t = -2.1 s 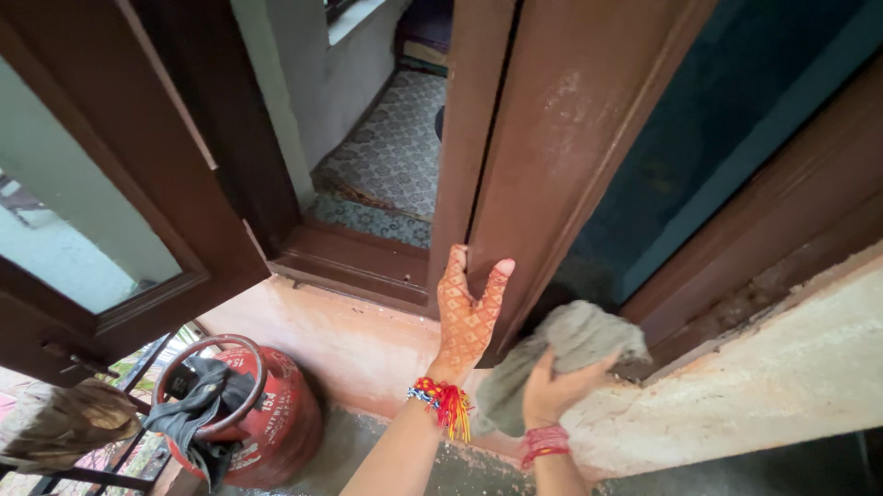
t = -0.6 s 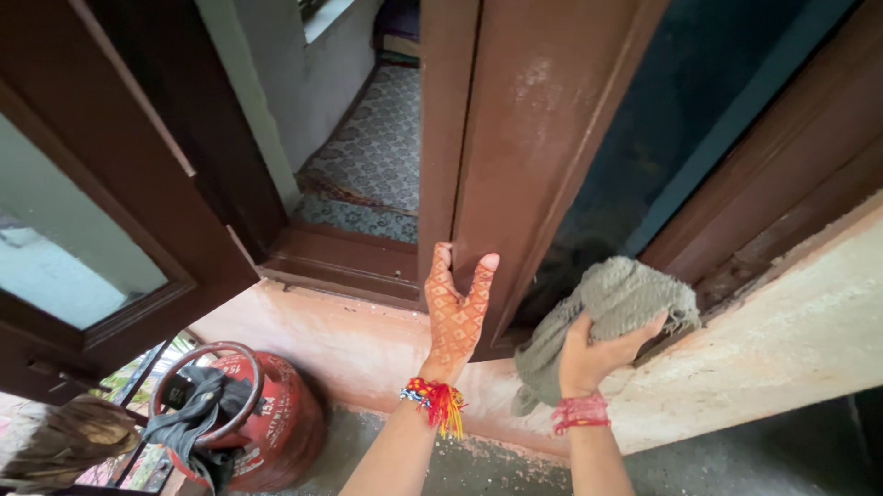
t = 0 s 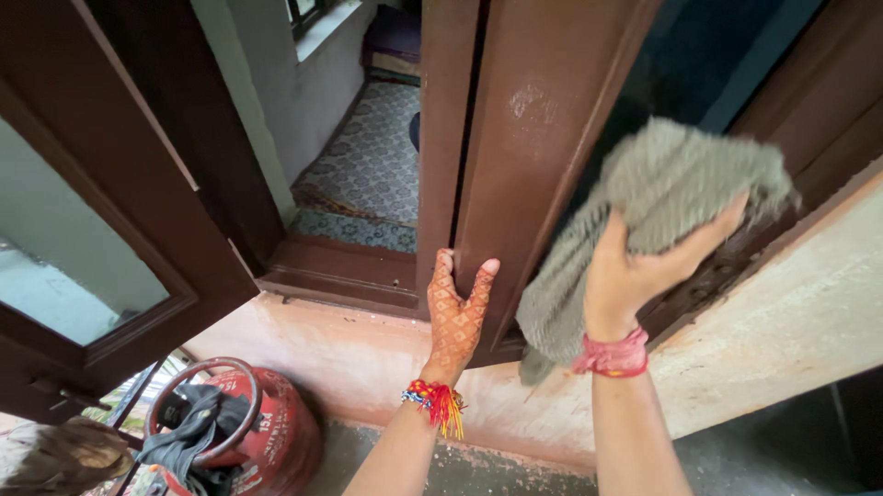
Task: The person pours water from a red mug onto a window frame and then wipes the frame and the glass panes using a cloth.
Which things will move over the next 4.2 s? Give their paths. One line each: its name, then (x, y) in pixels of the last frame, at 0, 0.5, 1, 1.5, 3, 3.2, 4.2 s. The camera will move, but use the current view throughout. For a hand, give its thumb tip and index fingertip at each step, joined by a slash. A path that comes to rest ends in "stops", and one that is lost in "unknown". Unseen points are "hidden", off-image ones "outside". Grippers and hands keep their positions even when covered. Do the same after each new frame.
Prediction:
grey-beige cloth: (660, 207) (585, 276) (548, 330) (609, 247) (591, 318) (644, 263) (563, 318)
brown wooden window shutter with glass pane: (635, 117) (635, 147) (632, 163) (643, 132) (637, 156) (642, 147) (646, 152)
right hand: (624, 208)/(736, 199) (561, 271)/(651, 258) (526, 333)/(588, 321) (576, 243)/(680, 224) (579, 318)/(652, 307) (625, 265)/(722, 254) (544, 320)/(616, 293)

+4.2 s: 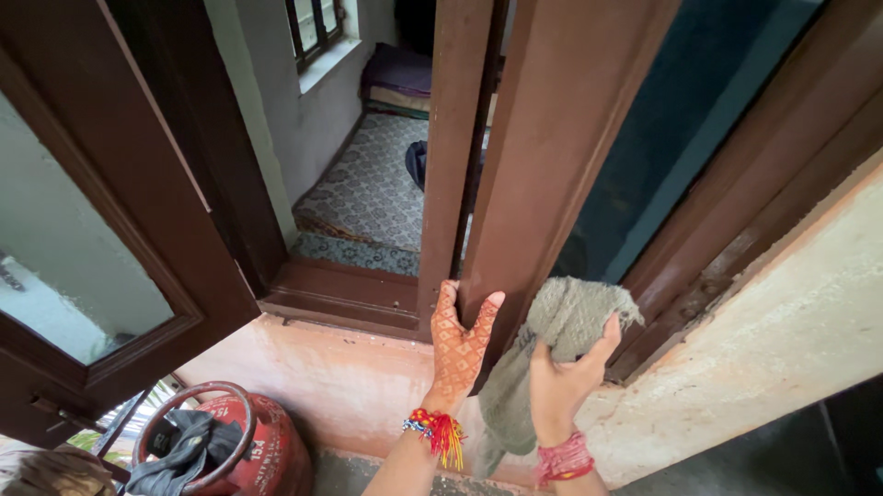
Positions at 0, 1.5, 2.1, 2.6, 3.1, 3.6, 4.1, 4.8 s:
grey-beige cloth: (563, 333) (576, 364) (785, 493) outside outside outside outside outside
brown wooden window shutter with glass pane: (635, 179) (630, 181) (742, 288) (862, 357) outside outside outside outside
left hand: (498, 294)/(480, 283) (512, 293)/(485, 287) (619, 433)/(566, 404) outside outside outside outside outside
right hand: (544, 336)/(611, 309) (576, 342)/(651, 338) (746, 470)/outside outside outside outside outside outside

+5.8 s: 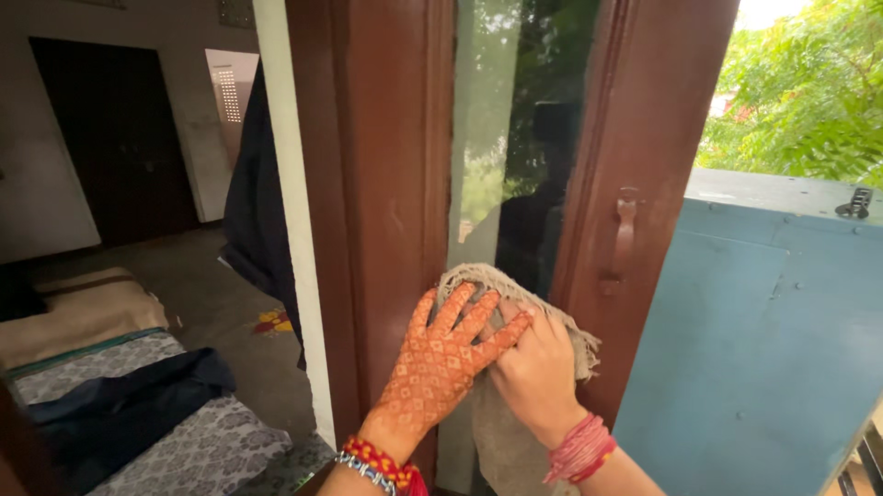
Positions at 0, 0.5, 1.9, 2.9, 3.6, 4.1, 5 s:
grey-beige cloth: (513, 338) (492, 364) (489, 286) (520, 139) (505, 262) (489, 311) (509, 209)
left hand: (479, 344)/(528, 312) (468, 358)/(490, 328) (458, 324)/(472, 259) (445, 129)/(486, 42) (473, 283)/(486, 223) (446, 328)/(486, 286) (470, 206)/(505, 126)
right hand: (491, 349)/(478, 311) (455, 445)/(462, 403) (526, 366)/(500, 315) (554, 179)/(533, 103) (502, 328)/(508, 263) (488, 369)/(497, 322) (507, 242)/(520, 178)

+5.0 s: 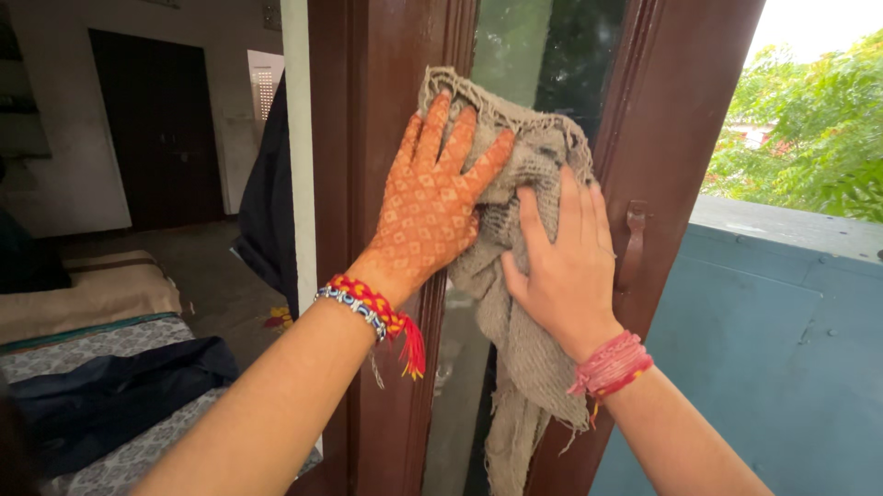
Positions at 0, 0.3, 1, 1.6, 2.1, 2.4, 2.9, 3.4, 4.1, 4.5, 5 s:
grey-beige cloth: (510, 220) (501, 256) (498, 328) (473, 220) (414, 326) (404, 385) (395, 398) (392, 396) (401, 321) (396, 379) (364, 493)
left hand: (471, 214)/(511, 133) (463, 250)/(504, 187) (461, 318)/(500, 283) (410, 225)/(456, 167) (378, 356)/(395, 288) (379, 418)/(390, 356) (396, 433)/(387, 376) (374, 440)/(373, 374) (380, 366)/(379, 298) (378, 413)/(370, 349) outside/(334, 473)
right hand: (506, 255)/(524, 189) (498, 293)/(516, 238) (501, 360)/(508, 319) (493, 260)/(483, 210) (447, 356)/(423, 326) (446, 426)/(420, 391) (382, 463)/(404, 427) (403, 462)/(412, 418) (439, 370)/(431, 339) (424, 411)/(420, 389) outside/(379, 484)

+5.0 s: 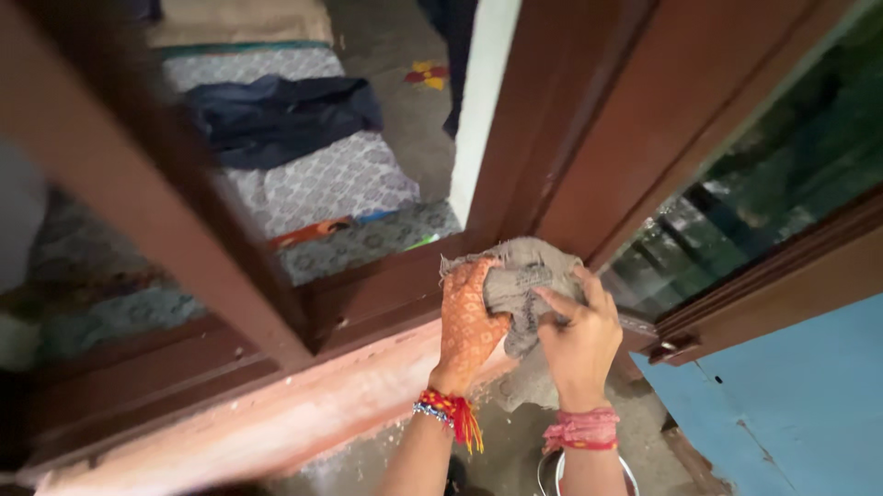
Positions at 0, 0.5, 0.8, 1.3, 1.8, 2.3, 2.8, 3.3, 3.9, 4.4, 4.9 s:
grey-beige cloth: (519, 287) (381, 270) (369, 279) (378, 267) (432, 243) (395, 261) (361, 278) (424, 258) (393, 279) (365, 286) (398, 268)
left hand: (505, 312)/(490, 256) (377, 299)/(327, 257) (379, 304)/(345, 272) (387, 291)/(373, 255) (441, 273)/(431, 236) (407, 287)/(394, 271) (385, 320)/(357, 280) (448, 286)/(449, 247) (407, 327)/(393, 278) (377, 343)/(358, 288) (413, 313)/(417, 267)
right hand: (555, 319)/(540, 286) (418, 274)/(387, 253) (381, 288)/(358, 266) (383, 263)/(384, 257) (440, 242)/(439, 230) (400, 261)/(402, 247) (363, 277)/(363, 266) (454, 263)/(451, 252) (412, 328)/(407, 282) (386, 324)/(367, 282) (427, 303)/(422, 263)

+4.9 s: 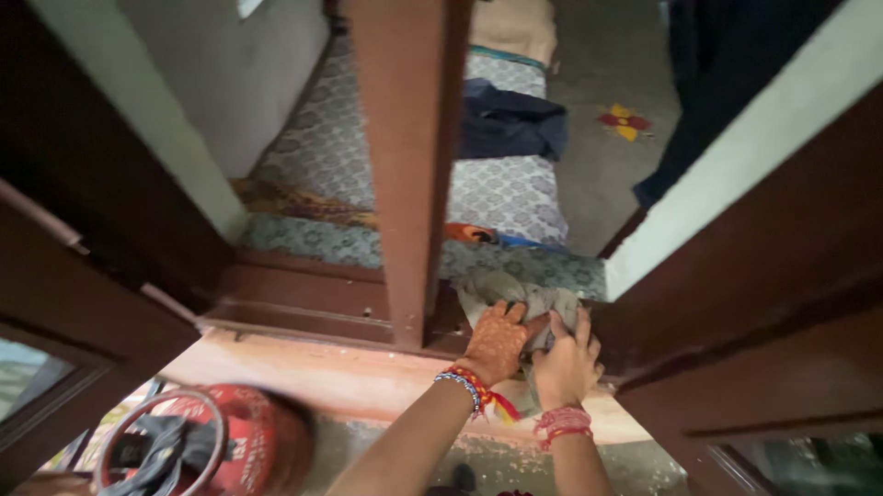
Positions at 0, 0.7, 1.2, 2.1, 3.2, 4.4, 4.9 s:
grey-beige cloth: (527, 306) (534, 314) (484, 309) (559, 307) (482, 286) (464, 277) (443, 175)
left hand: (522, 356)/(547, 315) (535, 372)/(547, 327) (474, 349)/(481, 314) (558, 346)/(578, 316) (482, 329)/(495, 286) (455, 344)/(472, 317) (399, 275)/(380, 291)
right hand: (539, 353)/(551, 313) (552, 364)/(558, 323) (487, 347)/(490, 314) (574, 351)/(584, 317) (478, 312)/(471, 301) (468, 313)/(483, 286) (484, 247)/(517, 216)

